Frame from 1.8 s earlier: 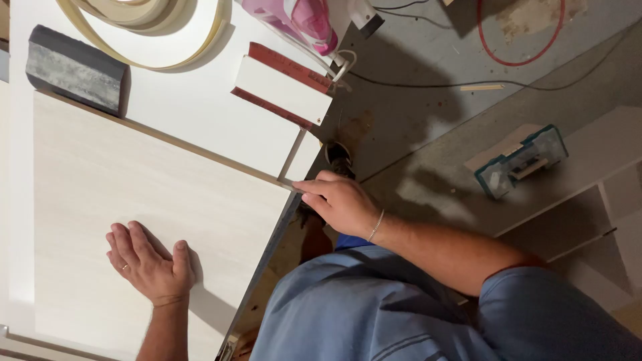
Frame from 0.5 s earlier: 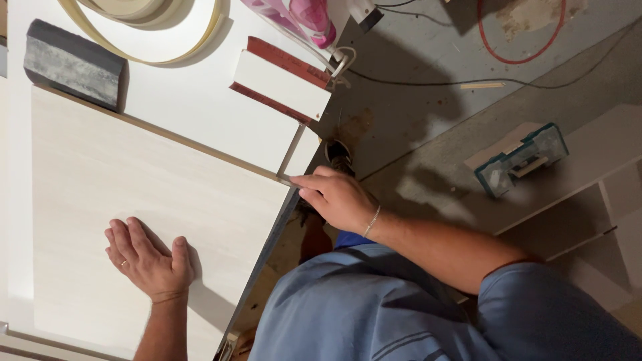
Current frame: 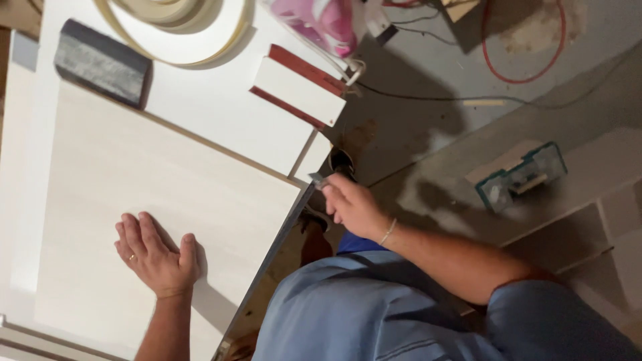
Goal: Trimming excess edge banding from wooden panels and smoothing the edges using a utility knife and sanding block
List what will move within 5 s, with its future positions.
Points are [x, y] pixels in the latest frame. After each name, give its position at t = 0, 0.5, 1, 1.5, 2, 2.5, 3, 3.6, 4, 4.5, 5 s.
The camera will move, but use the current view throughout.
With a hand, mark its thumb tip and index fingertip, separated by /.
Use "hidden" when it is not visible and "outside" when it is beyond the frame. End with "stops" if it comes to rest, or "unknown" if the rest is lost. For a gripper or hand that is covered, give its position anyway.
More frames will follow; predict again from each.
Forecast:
orange and black utility knife: [321, 183] [307, 182] [337, 197] [335, 211] [327, 222] [330, 216] [323, 226] [310, 249] [292, 273] [306, 287] [345, 244]
left hand: [187, 235]/[141, 215] [191, 232]/[144, 213] [190, 228]/[144, 209] [190, 225]/[143, 207] [190, 228]/[142, 206] [164, 283]/[127, 252] [165, 280]/[126, 249] [164, 283]/[124, 250] [156, 289]/[118, 255] stops
right hand: [328, 188]/[324, 197] [312, 180]/[312, 178] [316, 185]/[314, 192] [313, 184]/[310, 187] [305, 193]/[303, 195] [308, 187]/[308, 189] [301, 200]/[302, 202] [288, 223]/[289, 225] [274, 248]/[276, 258] [303, 262]/[300, 256] [330, 216]/[327, 218]

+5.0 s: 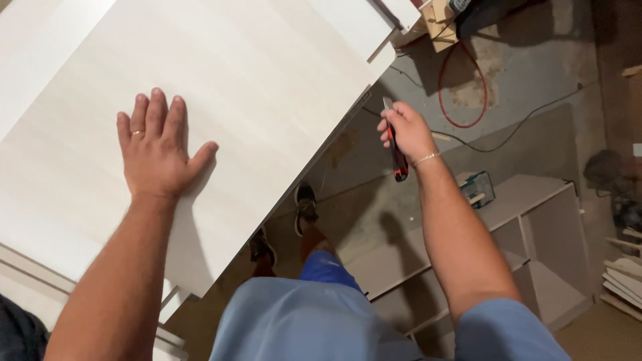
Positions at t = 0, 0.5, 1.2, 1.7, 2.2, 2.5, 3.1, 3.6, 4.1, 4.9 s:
orange and black utility knife: [394, 143] [384, 79] [383, 79] [400, 115] [387, 128] [393, 117] [378, 133] [387, 120] [380, 136] [389, 121]
right hand: [388, 112]/[382, 118] [386, 76]/[391, 87] [383, 79]/[394, 92] [384, 83]/[377, 93] [373, 97]/[365, 104] [381, 84]/[374, 93] [366, 101]/[361, 109] [377, 84]/[370, 93] [364, 105]/[358, 113] [376, 87]/[367, 94]

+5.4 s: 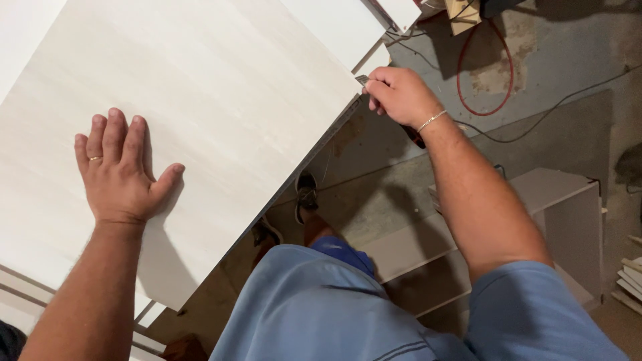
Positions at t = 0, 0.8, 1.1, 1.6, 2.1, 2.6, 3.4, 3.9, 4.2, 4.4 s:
orange and black utility knife: [394, 114] [390, 110] [390, 119] [370, 146] [359, 153] [342, 168] [318, 195] [299, 219] [283, 235] [278, 242]
left hand: [180, 167]/[139, 120] [181, 166]/[140, 119] [181, 167]/[140, 119] [181, 166]/[139, 118] [179, 167]/[138, 118] [176, 164]/[135, 115] [173, 165]/[132, 113] stops
right hand: [370, 86]/[371, 101] [369, 87]/[370, 102] [367, 87]/[366, 104] [350, 112]/[343, 122] [344, 119]/[337, 129] [329, 134]/[323, 143] [304, 157]/[299, 168] [284, 182]/[281, 190] [269, 200]/[266, 210] [264, 207]/[260, 216]

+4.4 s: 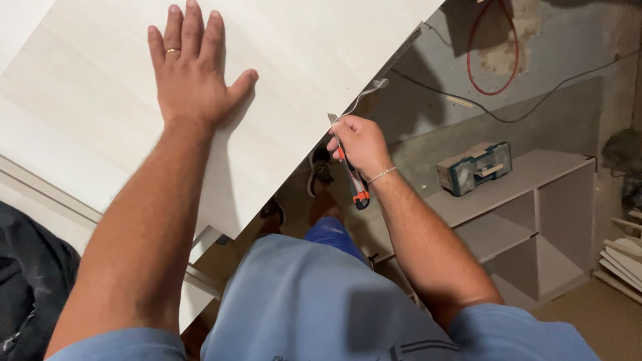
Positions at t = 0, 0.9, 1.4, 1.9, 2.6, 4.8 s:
orange and black utility knife: [348, 165] [317, 200] [303, 215] [282, 258] [351, 165] [299, 219]
left hand: [254, 72]/[216, 11] [256, 69]/[215, 15] [258, 67]/[219, 26] [260, 66]/[225, 43] [258, 121]/[235, 49] unknown
right hand: [336, 129]/[332, 139] [305, 164]/[302, 176] [293, 181]/[286, 189] [260, 227]/[256, 236] [341, 128]/[332, 134] [284, 185]/[278, 191]

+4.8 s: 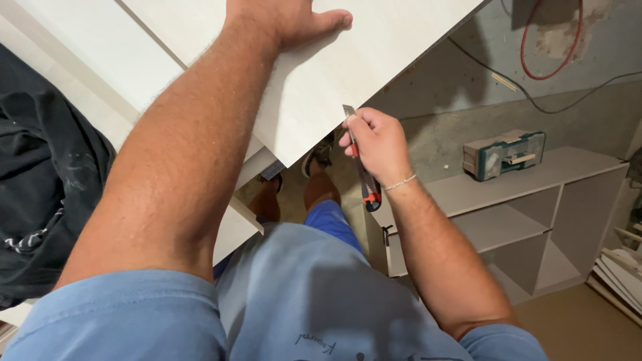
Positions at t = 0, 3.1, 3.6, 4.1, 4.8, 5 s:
orange and black utility knife: [361, 162] [335, 183] [315, 179] [366, 137] [516, 40] [534, 31]
right hand: [351, 122]/[342, 128] [318, 150]/[312, 157] [309, 178]/[300, 157] [370, 139]/[349, 111] [514, 8]/outside outside

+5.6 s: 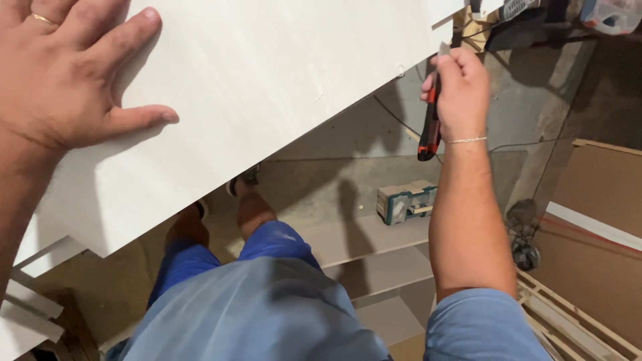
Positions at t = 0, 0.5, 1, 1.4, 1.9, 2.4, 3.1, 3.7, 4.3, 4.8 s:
orange and black utility knife: [433, 107] [427, 110] [375, 148] [345, 163] [305, 191] [289, 198] [246, 227] [261, 208] [239, 225] [210, 245]
left hand: [176, 119]/[149, 19] [176, 119]/[150, 17] [173, 122]/[148, 15] [157, 112]/[142, 0] [156, 110]/outside [156, 111]/outside [158, 107]/outside [168, 105]/[136, 8] unknown
right hand: [442, 63]/[433, 67] [428, 66]/[420, 75] [363, 104]/[356, 113] [332, 117]/[325, 130] [286, 143]/[280, 156] [271, 153]/[266, 167] [229, 178]/[226, 197] [254, 161]/[246, 170] [227, 176]/[223, 190] [194, 198]/[192, 215]

